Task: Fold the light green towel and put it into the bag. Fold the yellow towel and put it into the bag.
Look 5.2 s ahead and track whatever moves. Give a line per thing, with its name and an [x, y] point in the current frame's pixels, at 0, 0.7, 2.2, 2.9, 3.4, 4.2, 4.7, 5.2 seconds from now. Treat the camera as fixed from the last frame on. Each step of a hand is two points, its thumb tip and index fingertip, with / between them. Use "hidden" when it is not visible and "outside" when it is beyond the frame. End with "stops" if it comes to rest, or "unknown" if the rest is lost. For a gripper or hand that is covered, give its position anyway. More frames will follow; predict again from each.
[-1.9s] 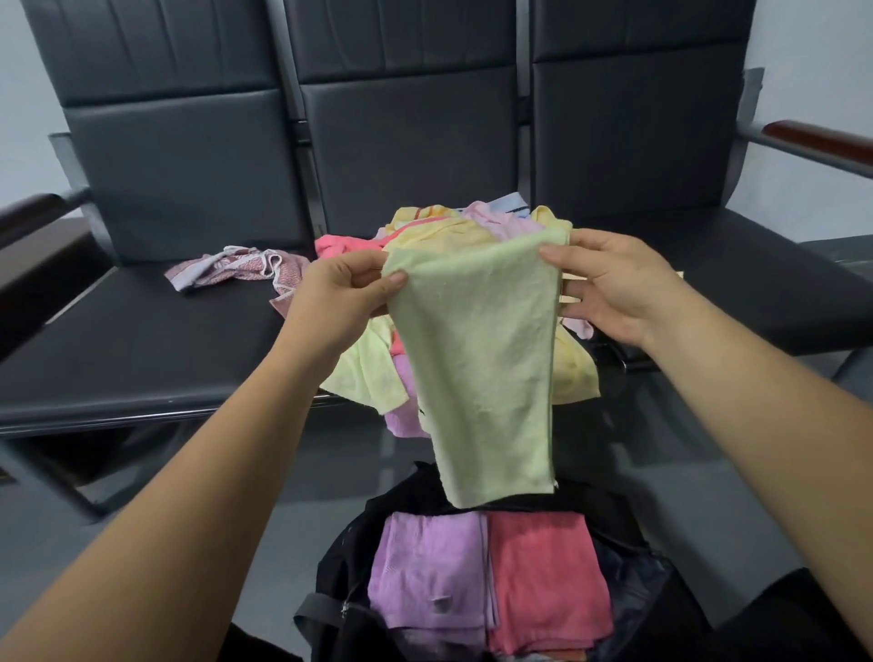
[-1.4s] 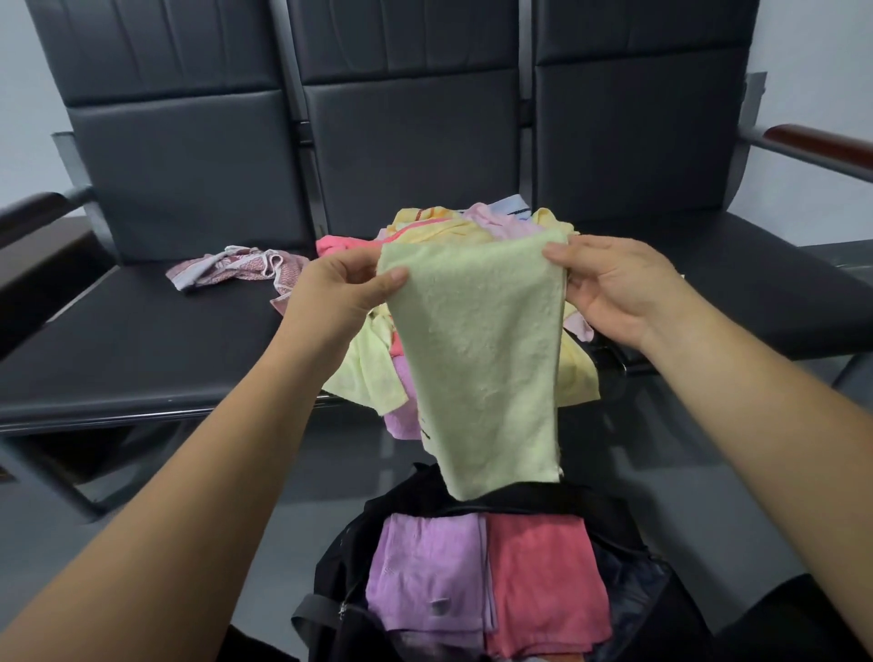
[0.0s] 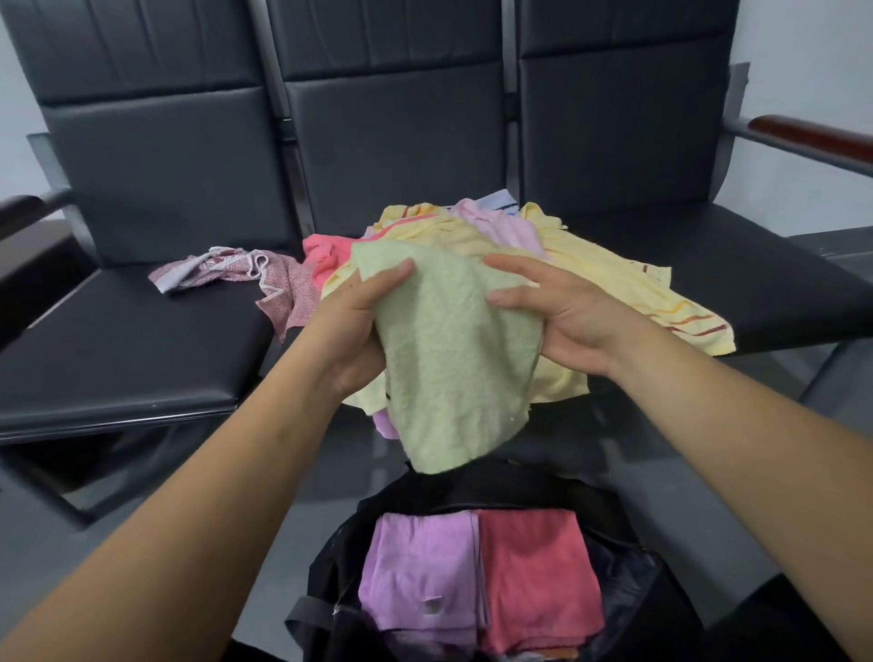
light green towel: [453, 348] [470, 351] [547, 556] [539, 544] stops
yellow towel: [439, 236] [439, 236] [439, 236] [439, 236] [439, 257] [446, 247] [363, 357] hidden
left hand: [418, 268]/[429, 258] [407, 306]/[410, 296] [491, 513]/[493, 510] [460, 325]/[464, 328] [428, 324]/[430, 320] [350, 92]/[349, 110] outside [409, 10]/[408, 55]
right hand: [488, 293]/[479, 263] [508, 306]/[510, 261] [568, 540]/[569, 540] [529, 322]/[536, 318] [490, 330]/[499, 328] [496, 208]/[502, 213] [424, 17]/[437, 64] [380, 233]/[379, 223]

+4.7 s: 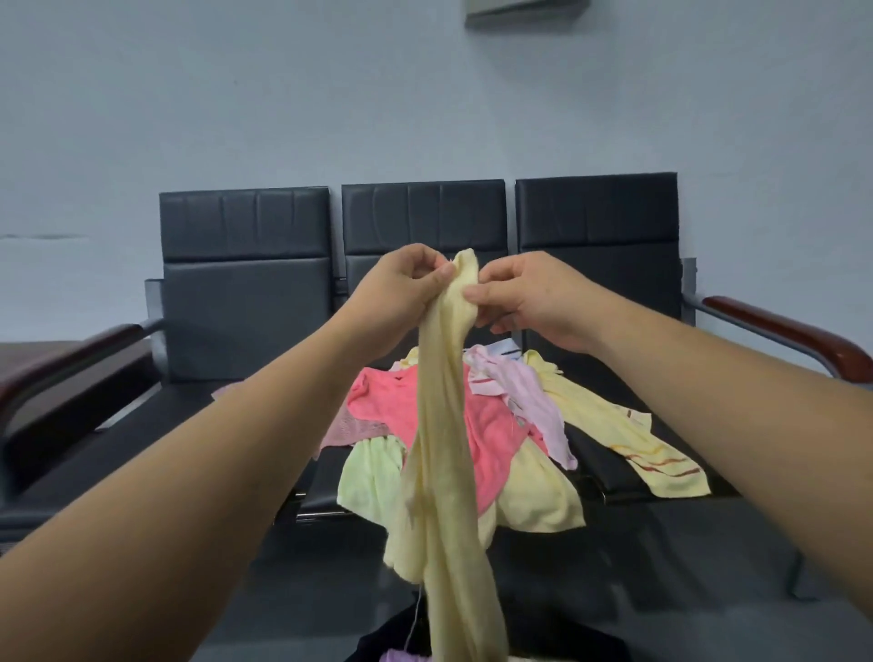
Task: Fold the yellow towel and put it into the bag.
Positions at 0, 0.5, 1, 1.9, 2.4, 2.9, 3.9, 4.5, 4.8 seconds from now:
yellow towel: [447, 471] [430, 528] [440, 508] [461, 503] [462, 525] [459, 520] [483, 461] [480, 479] [490, 463]
left hand: [461, 263]/[452, 278] [457, 291]/[456, 312] [425, 332]/[406, 324] [359, 377]/[354, 380] [436, 369]/[439, 369] [443, 396]/[431, 401] [428, 290]/[419, 283] [459, 329]/[452, 334] [484, 471]/[486, 464]
right hand: [464, 293]/[468, 307] [431, 395]/[428, 386] [522, 434]/[552, 433] [564, 350]/[564, 347] [474, 351]/[472, 367] [461, 362]/[492, 381] [536, 284]/[549, 269] [479, 362]/[472, 355] [494, 332]/[487, 330]

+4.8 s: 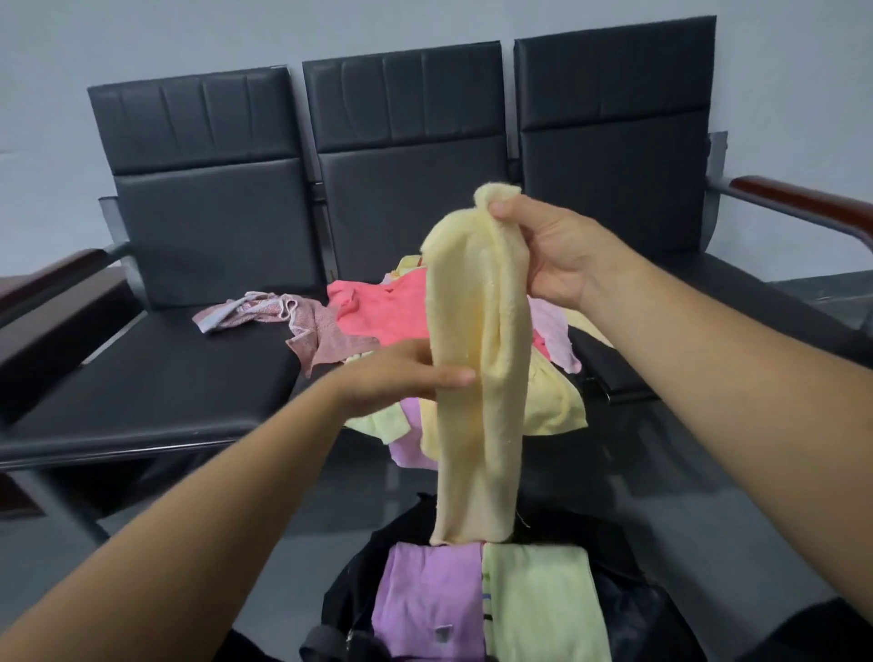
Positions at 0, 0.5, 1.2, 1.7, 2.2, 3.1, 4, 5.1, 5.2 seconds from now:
yellow towel: [479, 369] [459, 400] [478, 403] [457, 395] [465, 376] [462, 374] [456, 395] [466, 395] [468, 394]
left hand: [475, 379]/[479, 371] [433, 325]/[459, 327] [460, 390]/[463, 366] [426, 333]/[438, 314] [395, 310]/[411, 298] [387, 310]/[393, 313] [428, 318]/[438, 300] [412, 354]/[405, 352] [413, 350]/[402, 344]
right hand: [483, 214]/[474, 214] [496, 307]/[477, 332] [481, 284]/[486, 267] [488, 300]/[488, 281] [502, 279]/[488, 277] [508, 290]/[502, 286] [433, 350]/[446, 273] [488, 336]/[488, 315] [488, 340]/[491, 325]

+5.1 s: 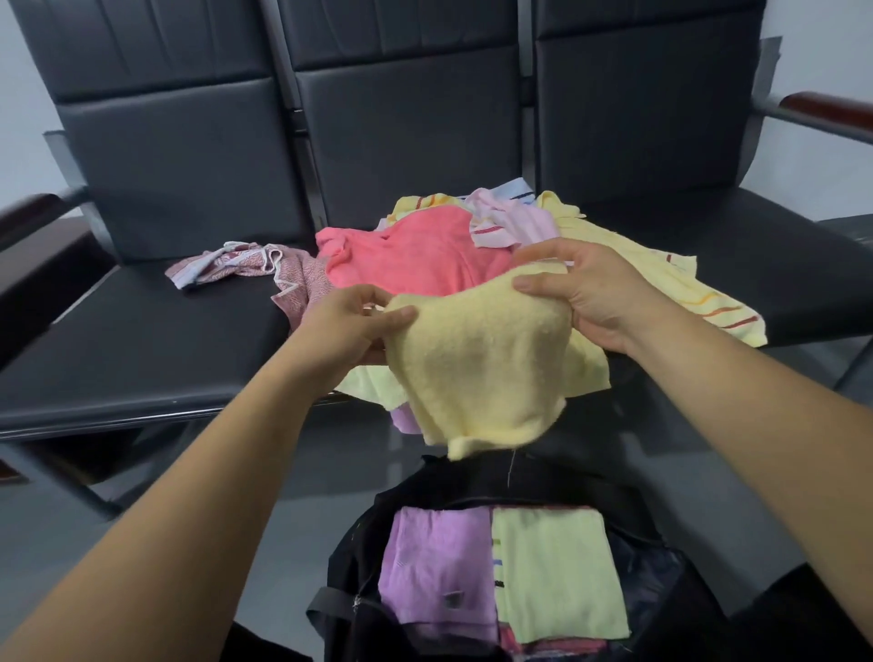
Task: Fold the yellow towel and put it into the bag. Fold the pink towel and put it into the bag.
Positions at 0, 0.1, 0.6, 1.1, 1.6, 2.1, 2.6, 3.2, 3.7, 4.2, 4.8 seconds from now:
yellow towel: [482, 362] [483, 360] [468, 377] [457, 445] [441, 547] [440, 550] [422, 559] stops
pink towel: [416, 254] [416, 254] [416, 254] [416, 254] [416, 254] [416, 254] [416, 254] [435, 280] [427, 247] [422, 146] outside
left hand: [415, 313]/[407, 309] [416, 307]/[403, 300] [420, 336]/[423, 321] [409, 371]/[404, 391] [419, 487]/[406, 499] [414, 550]/[399, 543] [416, 445]/[412, 448] [434, 342]/[431, 314] [399, 263]/[400, 267] [386, 48]/[387, 14] unknown
right hand: [508, 288]/[508, 263] [507, 293]/[510, 275] [511, 326]/[507, 310] [501, 367]/[499, 371] [488, 511]/[483, 511] [475, 542]/[484, 528] [470, 431]/[466, 431] [475, 349]/[481, 332] [494, 228]/[502, 246] outside unknown

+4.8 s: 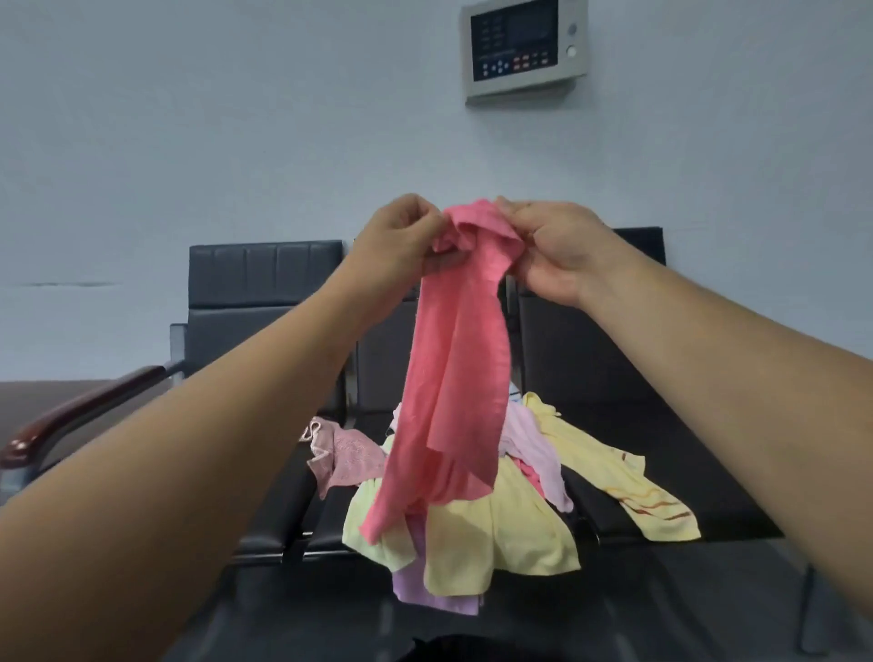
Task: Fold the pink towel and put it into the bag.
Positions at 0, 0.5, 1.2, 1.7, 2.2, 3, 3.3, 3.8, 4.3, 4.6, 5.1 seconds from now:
pink towel: [454, 369] [489, 492] [473, 548] [481, 541] [478, 540] [470, 531] [478, 514] [490, 492] [469, 507] [475, 506] [456, 540]
left hand: [451, 232]/[443, 239] [456, 350]/[448, 340] [387, 374]/[384, 392] [379, 402]/[397, 400] [434, 412]/[453, 399] [439, 454]/[437, 455] [427, 368]/[423, 374] [438, 358]/[433, 360] [458, 358]/[454, 359] [464, 499]/[466, 499] [440, 453]/[451, 456]
right hand: [491, 203]/[469, 220] [498, 335]/[494, 339] [560, 458]/[581, 458] [577, 402]/[570, 406] [519, 383]/[505, 362] [491, 371]/[501, 375] [523, 360]/[525, 359] [531, 358]/[529, 346] [477, 378]/[472, 374] [493, 371]/[490, 366] [492, 464]/[476, 499]

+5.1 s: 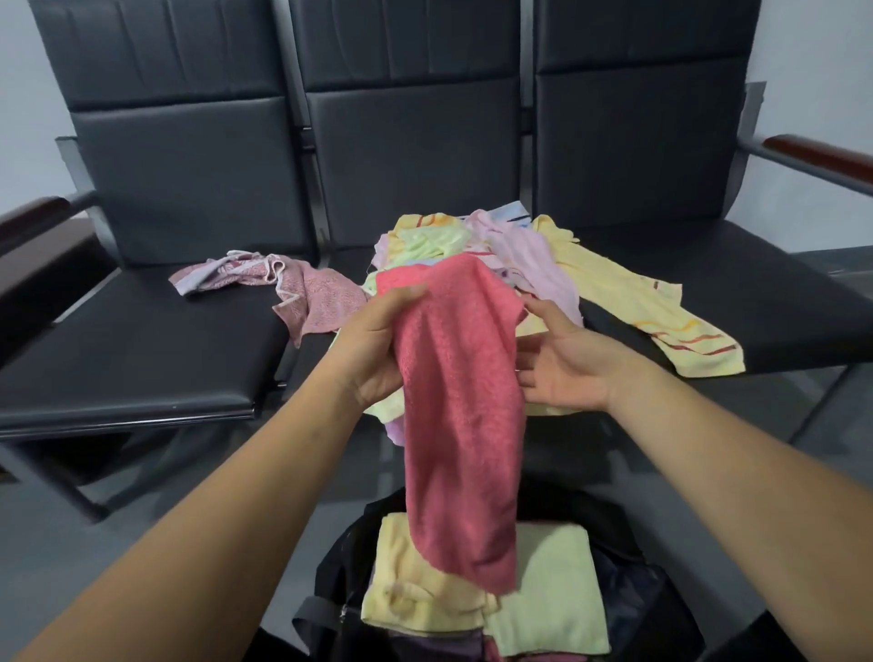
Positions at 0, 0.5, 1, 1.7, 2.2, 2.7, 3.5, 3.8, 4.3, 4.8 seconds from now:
pink towel: [461, 410] [488, 377] [470, 376] [473, 359] [486, 359] [482, 352] [494, 388] [523, 358] [466, 385] [483, 390]
left hand: [432, 289]/[449, 293] [478, 336]/[479, 329] [442, 279]/[464, 288] [426, 318]/[444, 296] [422, 285]/[433, 270] [416, 261]/[419, 263] [485, 335]/[470, 321] [509, 368]/[505, 348] [449, 292]/[467, 301] [454, 331]/[458, 330]
right hand: [509, 301]/[483, 347] [496, 285]/[480, 281] [519, 283]/[495, 309] [523, 283]/[519, 278] [544, 253]/[541, 248] [549, 250]/[545, 244] [515, 270]/[532, 227] [532, 281]/[543, 251] [515, 316]/[501, 286] [506, 339]/[509, 319]

